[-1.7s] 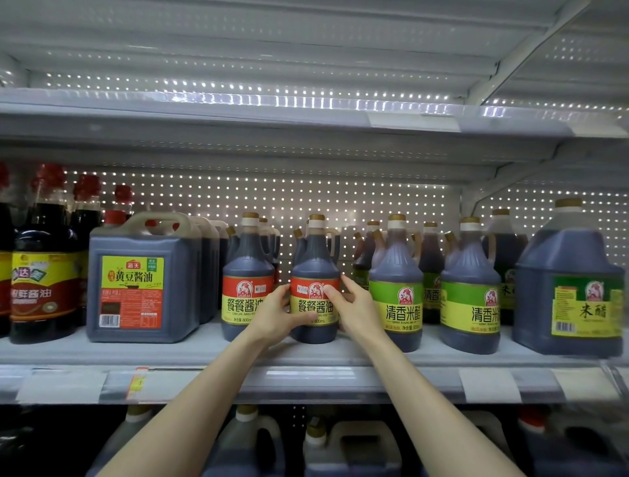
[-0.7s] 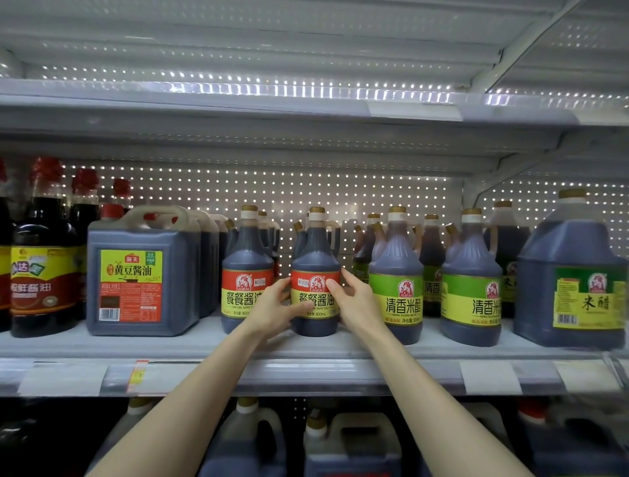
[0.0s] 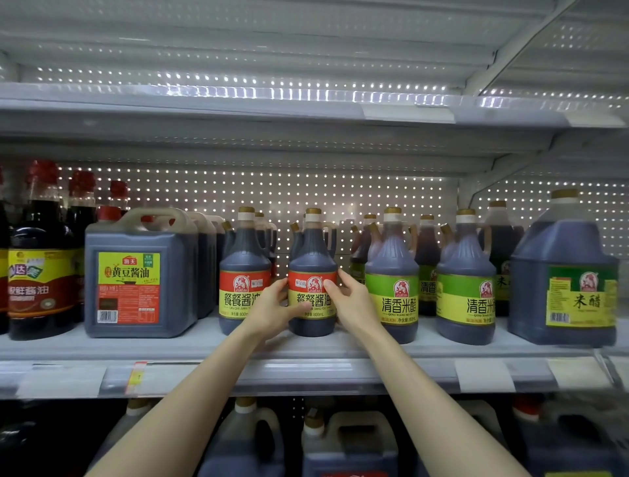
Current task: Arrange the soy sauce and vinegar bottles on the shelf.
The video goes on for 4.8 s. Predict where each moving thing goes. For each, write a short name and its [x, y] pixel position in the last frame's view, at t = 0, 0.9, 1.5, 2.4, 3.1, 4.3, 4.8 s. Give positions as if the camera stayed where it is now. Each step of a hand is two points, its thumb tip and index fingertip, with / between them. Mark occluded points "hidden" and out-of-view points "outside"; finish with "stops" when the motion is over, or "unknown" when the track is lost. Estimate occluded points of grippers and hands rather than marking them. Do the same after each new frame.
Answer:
left hand: [311, 303]/[297, 278] [402, 313]/[378, 291] [398, 314]/[374, 297] [391, 313]/[366, 299] [388, 308]/[370, 294] stops
right hand: [325, 278]/[328, 264] [416, 283]/[425, 270] [412, 291]/[415, 272] [407, 286]/[406, 274] stops

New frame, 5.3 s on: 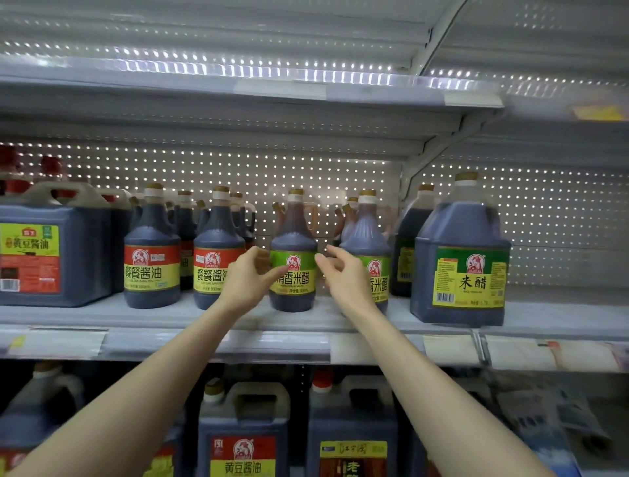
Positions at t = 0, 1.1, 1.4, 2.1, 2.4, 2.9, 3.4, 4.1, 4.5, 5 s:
left hand: [288, 265]/[272, 252] [363, 290]/[349, 280] [361, 286]/[344, 276] [356, 286]/[341, 273] [356, 285]/[342, 272] [355, 285]/[342, 272] [355, 286]/[344, 273] [389, 260]/[369, 245] [437, 280]/[408, 259] [466, 282]/[430, 250]
right hand: [317, 254]/[326, 242] [377, 256]/[386, 238] [374, 256]/[381, 241] [374, 259]/[377, 247] [374, 259]/[376, 247] [375, 259]/[380, 245] [375, 259]/[380, 246] [416, 244]/[421, 233] [476, 252]/[481, 242] [504, 268]/[518, 247]

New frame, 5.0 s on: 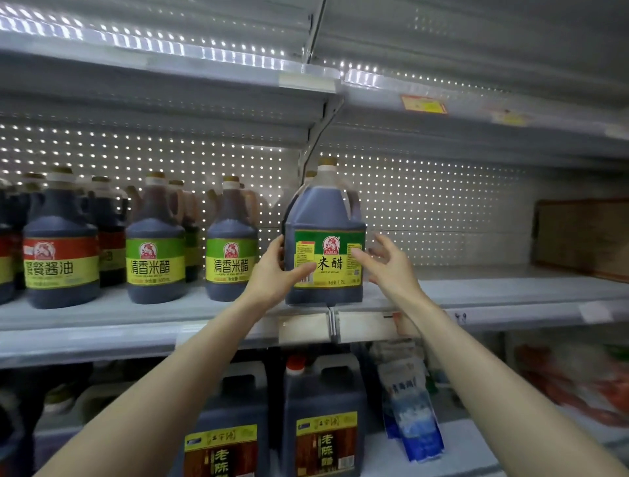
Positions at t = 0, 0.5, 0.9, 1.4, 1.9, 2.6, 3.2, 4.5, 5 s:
left hand: [315, 263]/[291, 233] [316, 272]/[303, 229] [313, 269]/[303, 232] [312, 267]/[304, 239] [313, 266]/[305, 238] [313, 266]/[300, 236] [311, 266]/[303, 240] [186, 265]/[160, 223] unknown
right hand: [352, 247]/[373, 228] [340, 247]/[343, 232] [336, 245]/[339, 227] [334, 245]/[337, 231] [333, 244]/[337, 231] [334, 245]/[337, 232] [333, 245]/[336, 234] [251, 228]/[271, 207] unknown

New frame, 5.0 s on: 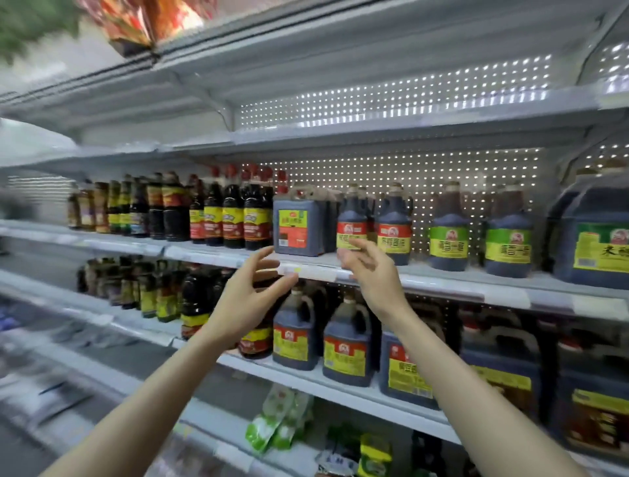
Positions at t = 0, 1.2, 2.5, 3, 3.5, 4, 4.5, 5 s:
left hand: [294, 274]/[278, 242] [131, 254]/[134, 244] [182, 310]/[188, 308] [180, 313]/[192, 309] stops
right hand: [338, 248]/[344, 239] [159, 247]/[172, 242] [190, 312]/[209, 306] [189, 313]/[208, 306] [188, 311]/[208, 305] [188, 316]/[204, 306] [192, 314]/[208, 306] [196, 314]/[210, 306]

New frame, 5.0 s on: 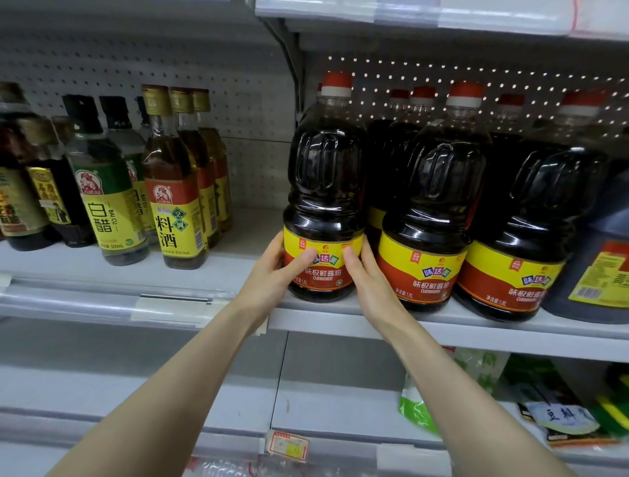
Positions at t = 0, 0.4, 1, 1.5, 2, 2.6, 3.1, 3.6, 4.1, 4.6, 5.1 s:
left hand: [316, 252]/[314, 228] [316, 251]/[304, 227] [317, 251]/[304, 229] [394, 263]/[371, 253] [433, 262]/[412, 231] [418, 262]/[403, 229] [413, 260]/[397, 229] [412, 261]/[392, 234] [413, 262]/[391, 237] [447, 254]/[419, 247] [534, 277]/[479, 254]
right hand: [343, 244]/[351, 218] [344, 242]/[350, 218] [341, 250]/[348, 221] [449, 266]/[446, 254] [455, 260]/[463, 226] [445, 265]/[455, 234] [441, 264]/[456, 234] [439, 266]/[457, 235] [444, 265]/[460, 236] [508, 272]/[510, 243] [584, 270]/[585, 246]

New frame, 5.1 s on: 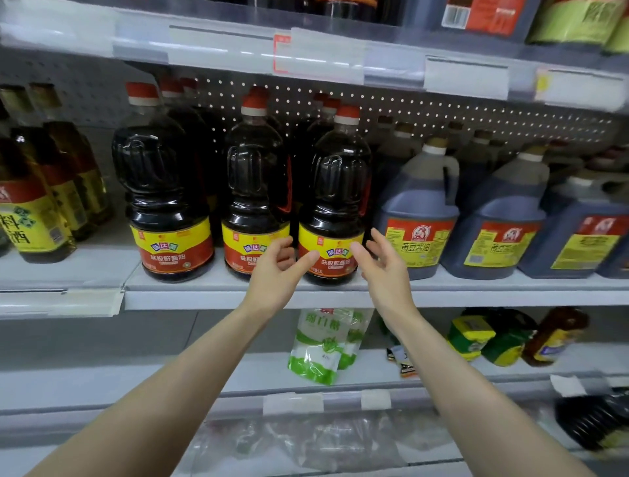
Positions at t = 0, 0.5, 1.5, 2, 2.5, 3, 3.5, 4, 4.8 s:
left hand: [316, 250]/[295, 234] [326, 246]/[320, 227] [320, 242]/[313, 223] [319, 242]/[315, 223] [319, 242]/[314, 232] [360, 267]/[350, 263] [410, 251]/[366, 230] [405, 246]/[391, 229] [397, 246]/[384, 226]
right hand: [351, 243]/[369, 224] [345, 236]/[353, 216] [342, 236]/[349, 216] [341, 237]/[349, 216] [347, 244]/[353, 223] [418, 267]/[422, 255] [438, 250]/[449, 234] [436, 243]/[429, 226] [427, 242]/[428, 224]

